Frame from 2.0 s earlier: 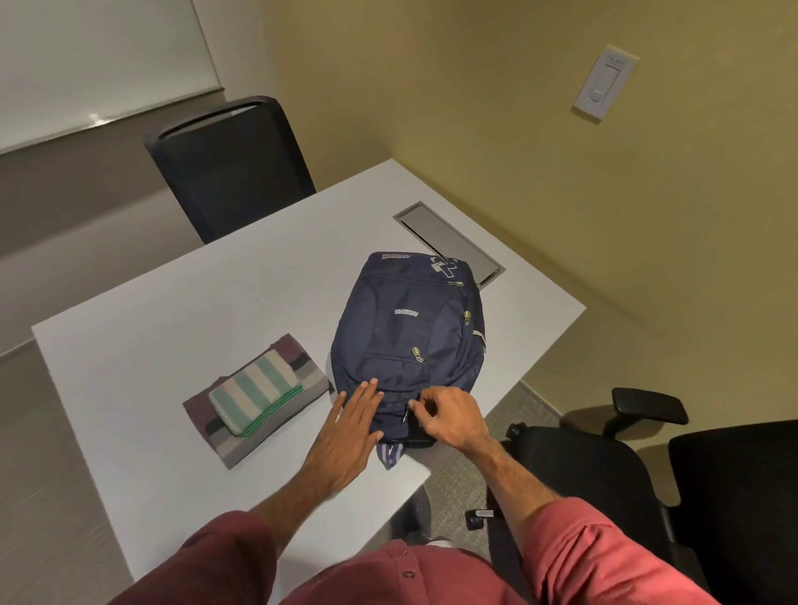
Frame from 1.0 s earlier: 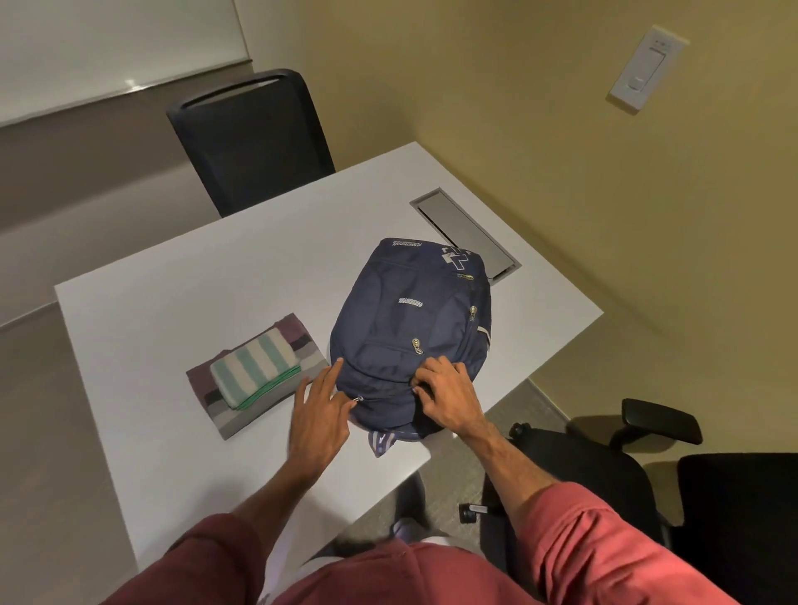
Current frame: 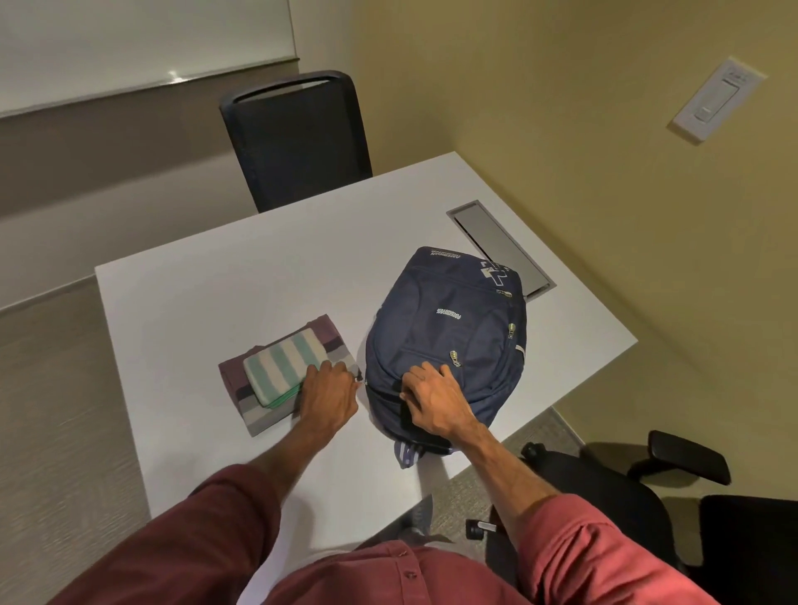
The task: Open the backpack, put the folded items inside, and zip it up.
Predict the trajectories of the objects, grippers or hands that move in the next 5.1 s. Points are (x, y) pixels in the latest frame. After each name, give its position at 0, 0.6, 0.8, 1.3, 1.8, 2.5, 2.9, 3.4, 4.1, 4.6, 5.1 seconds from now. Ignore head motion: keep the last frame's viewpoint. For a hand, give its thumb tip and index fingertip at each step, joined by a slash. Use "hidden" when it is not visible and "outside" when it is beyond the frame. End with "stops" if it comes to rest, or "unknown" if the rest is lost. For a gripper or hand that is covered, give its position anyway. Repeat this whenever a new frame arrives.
stack of folded striped towels: (287, 371) (287, 371) (287, 371) (287, 371) (287, 371) (287, 371) (298, 374) (298, 385) (304, 434) stops
left hand: (353, 377)/(345, 384) (360, 383)/(355, 380) (357, 384)/(356, 384) (356, 355)/(354, 349) (360, 331)/(361, 322) (363, 315)/(360, 312) (284, 338)/(289, 335) (263, 384)/(257, 367) (258, 467)/(251, 453) (299, 450)/(286, 404) (309, 450)/(288, 403)
right hand: (407, 393)/(411, 390) (365, 373)/(380, 375) (365, 381)/(381, 377) (388, 376)/(389, 373) (385, 378)/(395, 373) (384, 367)/(401, 381) (341, 343)/(337, 340) (288, 410)/(289, 381) (297, 448)/(294, 436) (306, 437)/(317, 398) (296, 422)/(322, 412)

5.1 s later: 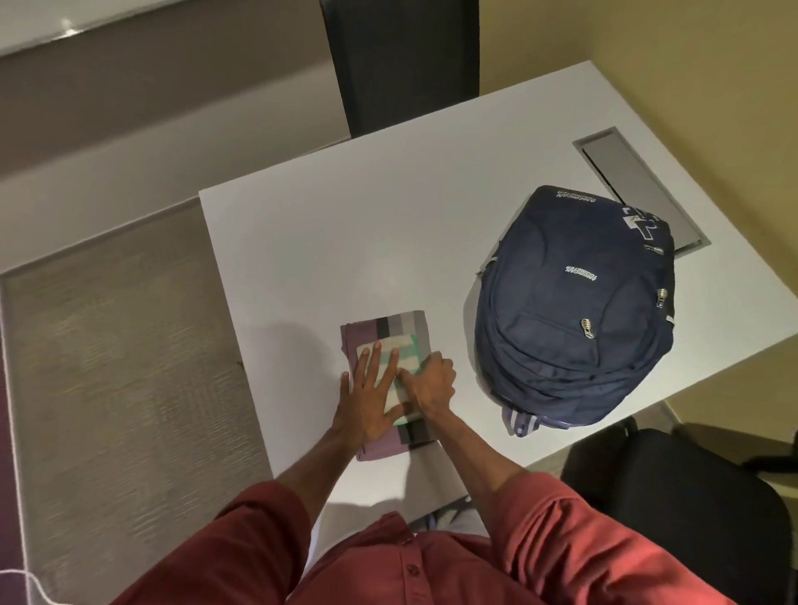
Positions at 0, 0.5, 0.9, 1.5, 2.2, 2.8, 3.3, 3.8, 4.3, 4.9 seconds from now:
navy blue backpack: (575, 306) (575, 306) (575, 306) (575, 306) (575, 306) (569, 308) (582, 316) (578, 315) (602, 308) (595, 315)
stack of folded striped towels: (391, 380) (375, 382) (373, 385) (404, 423) (424, 427) (426, 432) (421, 425) (417, 427) (500, 339) (550, 319)
left hand: (412, 402)/(391, 351) (398, 418)/(379, 370) (402, 413)/(379, 373) (444, 367)/(447, 330) (507, 341)/(535, 321) (497, 351)/(561, 329) (591, 256)/(625, 190) (621, 221)/(629, 141) (593, 221)/(641, 148) (616, 220)/(654, 145)
right hand: (398, 371)/(423, 364) (382, 372)/(399, 346) (383, 381)/(398, 347) (429, 405)/(433, 376) (464, 428)/(482, 387) (460, 427)/(481, 383) (447, 408)/(465, 394) (452, 415)/(463, 378) (544, 350)/(560, 325) (606, 309)/(616, 316)

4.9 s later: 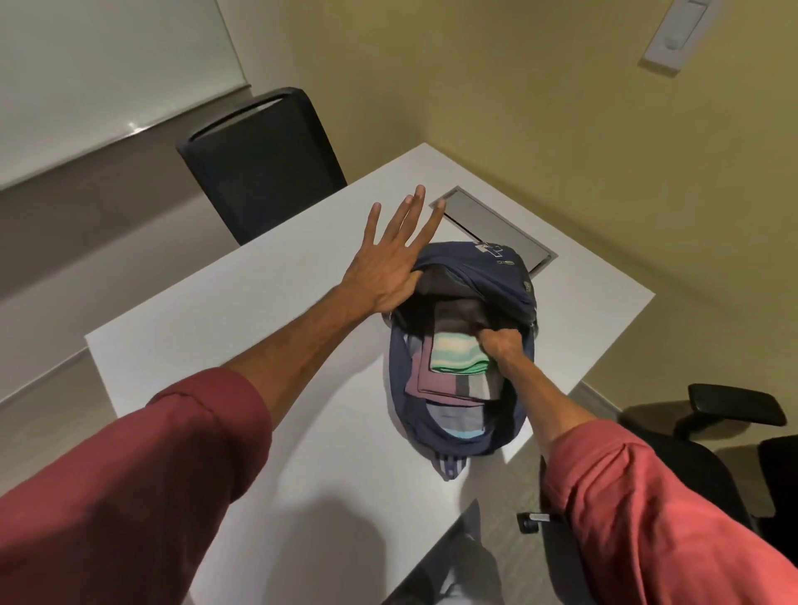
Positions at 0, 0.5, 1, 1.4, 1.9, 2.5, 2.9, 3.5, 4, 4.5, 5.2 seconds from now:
stack of folded striped towels: (455, 355) (455, 352) (459, 393) hidden hidden hidden hidden hidden hidden hidden hidden
left hand: (436, 265)/(435, 205) (449, 278)/(435, 223) (412, 366)/(379, 335) (393, 448)/(415, 417) (381, 443)/(385, 400) (372, 370)/(365, 341) (378, 325)/(364, 305) (377, 332)/(374, 329) (385, 339)/(380, 338) (376, 343)/(373, 338) (357, 369)/(366, 367)
right hand: (482, 334)/(496, 337) (452, 380)/(466, 347) (432, 431)/(433, 402) (419, 466)/(419, 427) (442, 480)/(433, 425) (402, 386)/(395, 347) (402, 339)/(399, 311) (400, 334)/(394, 310) stops

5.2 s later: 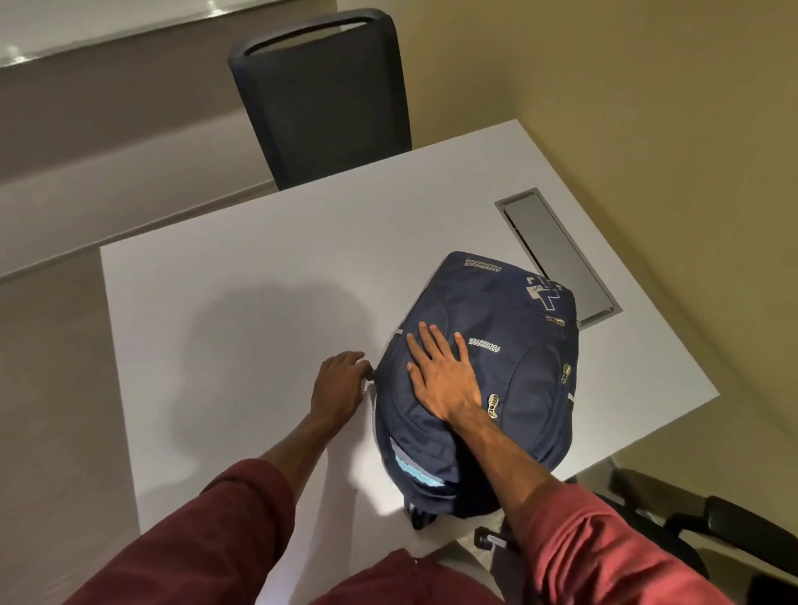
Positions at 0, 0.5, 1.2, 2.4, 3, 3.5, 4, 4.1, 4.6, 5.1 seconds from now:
navy blue backpack: (478, 380) (473, 382) (477, 385) (470, 405) (472, 402) (472, 407) (470, 408) (471, 411) (478, 412) (491, 413)
left hand: (356, 379)/(366, 380) (340, 397)/(358, 397) (354, 459)/(366, 442) (378, 475)/(378, 469) (369, 470)/(390, 445) (362, 460)/(378, 446) (358, 450)/(374, 443) (365, 459)/(381, 447) (452, 488)/(459, 486) (475, 501)/(480, 476)
right hand: (413, 362)/(415, 335) (398, 406)/(404, 367) (396, 399)/(401, 366) (387, 468)/(374, 495) (393, 472)/(397, 484) (402, 493)/(409, 509) (464, 509)/(468, 529) (473, 512)/(476, 531) (481, 515)/(491, 529) (541, 501)/(547, 521)

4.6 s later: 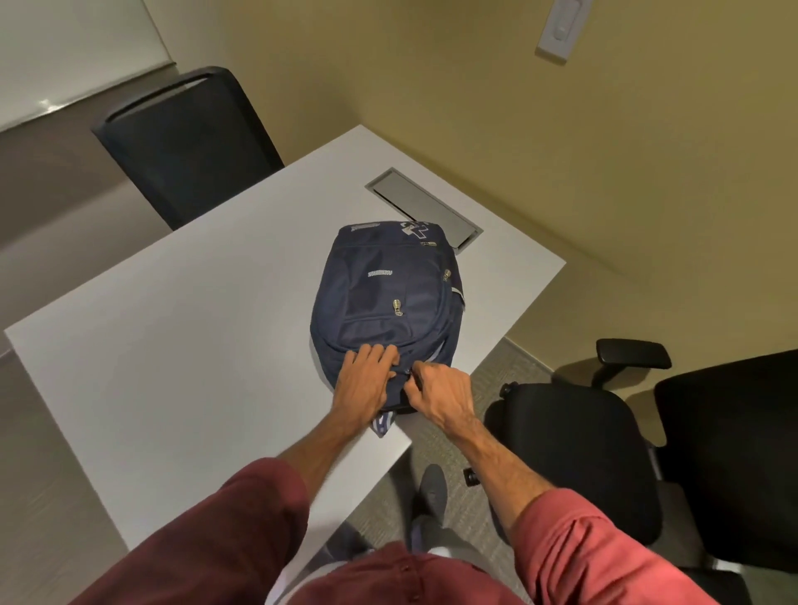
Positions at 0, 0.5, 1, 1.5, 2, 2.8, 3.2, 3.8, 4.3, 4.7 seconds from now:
navy blue backpack: (388, 312) (393, 312) (392, 311) (391, 311) (387, 312) (394, 311) (391, 312) (429, 303) (456, 282) (465, 266)
left hand: (390, 375)/(392, 368) (407, 373)/(405, 356) (433, 361)/(436, 326) (426, 361)/(427, 328) (426, 364)/(427, 331) (381, 307)/(371, 280) (387, 306)/(357, 277) (431, 295)/(411, 262) (458, 268)/(443, 241) (465, 251)/(458, 225)
right hand: (414, 379)/(424, 386) (454, 355)/(463, 366) (456, 354)/(464, 359) (472, 324)/(480, 333) (476, 305)/(480, 313) (396, 296)/(412, 266) (406, 299)/(420, 275) (447, 296)/(468, 278) (469, 275)/(495, 259) (478, 256)/(503, 245)

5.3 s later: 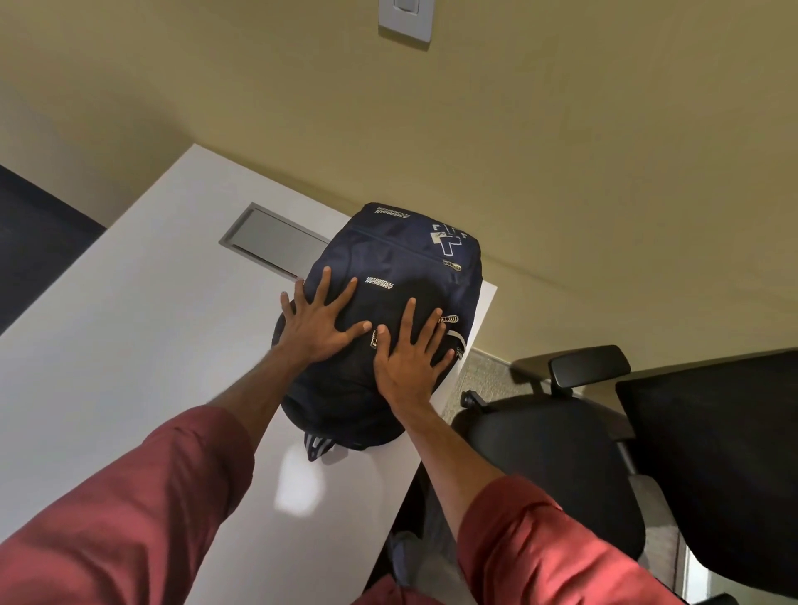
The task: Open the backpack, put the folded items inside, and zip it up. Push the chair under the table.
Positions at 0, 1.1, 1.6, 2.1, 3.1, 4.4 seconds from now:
black office chair with armrests: (617, 464) (617, 464) (617, 464) (617, 464) (714, 480) (692, 482)
left hand: (365, 323)/(352, 278) (448, 562)/(429, 511) outside outside outside outside
right hand: (384, 329)/(417, 303) (520, 544)/(516, 496) outside outside outside outside

